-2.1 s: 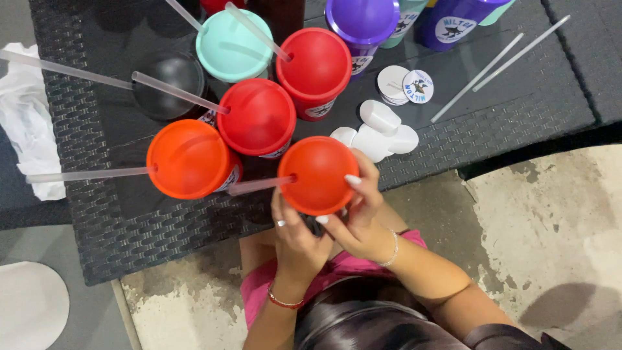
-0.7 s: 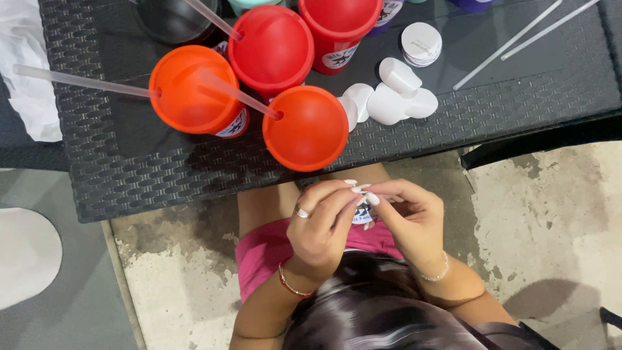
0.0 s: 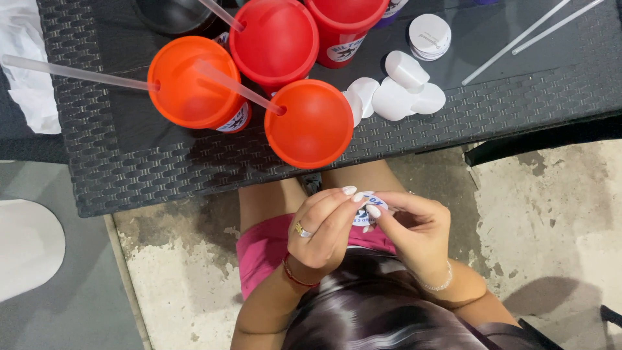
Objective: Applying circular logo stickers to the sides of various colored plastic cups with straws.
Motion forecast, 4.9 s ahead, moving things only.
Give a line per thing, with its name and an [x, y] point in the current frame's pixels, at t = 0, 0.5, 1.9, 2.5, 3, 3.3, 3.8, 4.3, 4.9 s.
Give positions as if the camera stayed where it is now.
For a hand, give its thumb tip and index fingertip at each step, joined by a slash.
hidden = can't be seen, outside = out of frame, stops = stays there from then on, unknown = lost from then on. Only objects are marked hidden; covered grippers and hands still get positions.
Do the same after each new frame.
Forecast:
round Milton logo sticker: [366, 209] [365, 208] [366, 201] [370, 200] [374, 191] [381, 197] stops
right hand: [367, 210]/[369, 198] [367, 207]/[369, 196] [372, 204]/[371, 200] [375, 197]/[371, 195] [378, 196]/[378, 193] [374, 198]/[381, 193] [373, 197]/[373, 180] stops

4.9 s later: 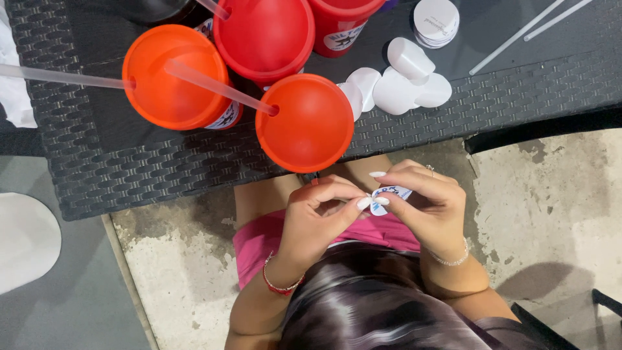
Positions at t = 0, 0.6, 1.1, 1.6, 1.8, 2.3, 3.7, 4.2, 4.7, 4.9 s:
round Milton logo sticker: [388, 199] [388, 199] [387, 199] [373, 194] [373, 201] [370, 204] [376, 216] [374, 204] [368, 201] [363, 199]
left hand: [366, 201]/[367, 198] [366, 200]/[368, 199] [366, 198]/[368, 195] [361, 188]/[362, 188] [369, 192]/[369, 195] [369, 200]/[369, 199] [372, 202]/[372, 210] [370, 205]/[371, 212] [371, 189]/[371, 194] [363, 188]/[364, 192]
right hand: [376, 195]/[376, 179] [375, 196]/[377, 179] [376, 194]/[376, 180] [375, 191]/[379, 189] [377, 198]/[378, 198] [377, 201]/[377, 203] [388, 196]/[377, 208] [379, 192]/[381, 195] [377, 200]/[368, 189] [363, 209]/[363, 181]

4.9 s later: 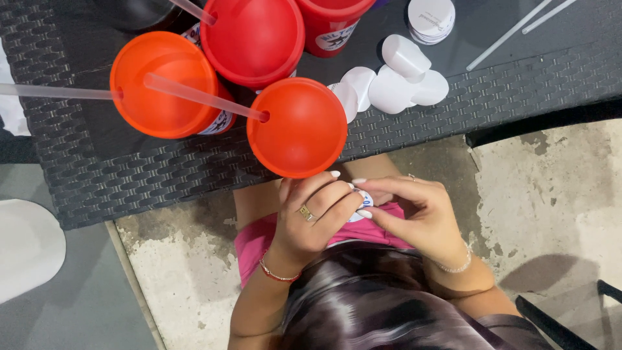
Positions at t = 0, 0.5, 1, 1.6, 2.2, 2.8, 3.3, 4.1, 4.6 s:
orange cup with straw: [297, 128] [297, 128] [297, 128] [297, 128] [302, 127] [291, 139] [290, 142] [291, 160] [319, 186]
round Milton logo sticker: [361, 204] [365, 217] [367, 210] [364, 191] [370, 186] [326, 169] [321, 171] [315, 195] [327, 220]
white sticker backing paper: hidden hidden [368, 204] [392, 80] stops
left hand: [361, 194]/[362, 198] [359, 201]/[359, 206] [361, 201]/[368, 211] [329, 194]/[309, 190] [326, 165]/[247, 122] [287, 162]/[259, 109] [296, 173]/[262, 108] [271, 198]/[235, 134] [329, 245]/[263, 149]
right hand: [361, 213]/[361, 186] [378, 197]/[369, 192] [371, 204]/[367, 204] [444, 78]/[443, 53] [382, 181]/[386, 179] [336, 174]/[342, 165] [328, 174]/[338, 168] [312, 219]/[323, 132] [320, 245]/[306, 185]

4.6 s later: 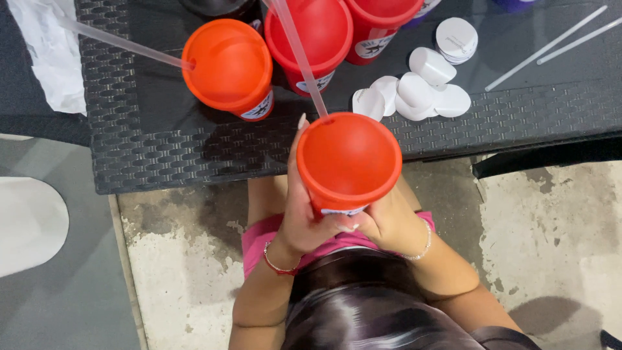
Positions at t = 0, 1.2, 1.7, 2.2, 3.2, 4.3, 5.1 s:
orange cup with straw: [348, 165] [231, 62] stops
orange cup with straw: [229, 69] [134, 23] [133, 18] [132, 27] stops
brown cup with straw: hidden outside outside [458, 77] [315, 137] [318, 132] [319, 131]
round Milton logo sticker: [344, 209] [263, 103] stops
left hand: [354, 218]/[302, 125] [184, 88]/[95, 30] [173, 82]/[91, 27] [213, 172]/[212, 176] [345, 160]/[278, 117] stops

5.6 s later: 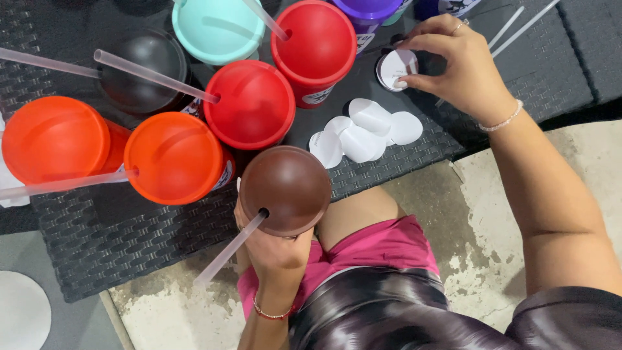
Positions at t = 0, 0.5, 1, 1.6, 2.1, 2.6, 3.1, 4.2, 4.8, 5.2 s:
round Milton logo sticker: [398, 69] [408, 65] [393, 185] [380, 251] [381, 272] [376, 260] [363, 260] [372, 257] stops
left hand: [318, 213]/[244, 184] [304, 216]/[237, 199] [375, 218]/[360, 184] [365, 244]/[367, 249] [366, 271]/[370, 276] [366, 271]/[365, 257] [356, 260]/[360, 256] [358, 255]/[353, 256] [356, 260]/[359, 259] [356, 259]/[359, 256]
right hand: [399, 82]/[403, 49] [413, 51]/[421, 50] [405, 208]/[407, 208] [372, 251]/[370, 244] [377, 268]/[375, 261] [381, 248]/[374, 250] [372, 249]/[367, 247] [373, 247]/[373, 247] stops

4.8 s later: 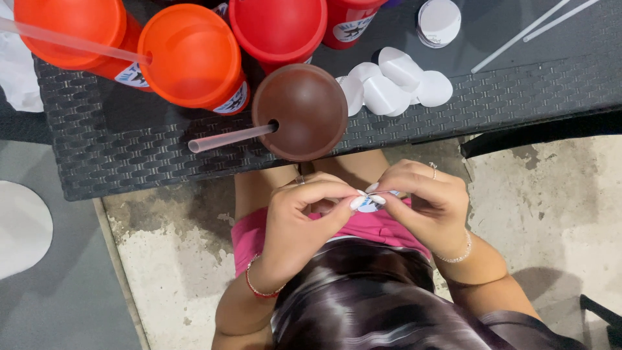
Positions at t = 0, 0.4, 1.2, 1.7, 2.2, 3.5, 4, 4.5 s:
round Milton logo sticker: [372, 201] [373, 202] [380, 209] [373, 206] [373, 211] stops
right hand: [372, 193]/[375, 193] [374, 193]/[376, 195] [376, 195]/[378, 198] [376, 199]/[379, 201] [378, 206]/[380, 204] [379, 208]/[380, 209] [378, 210]/[380, 209] [384, 207]/[387, 205]

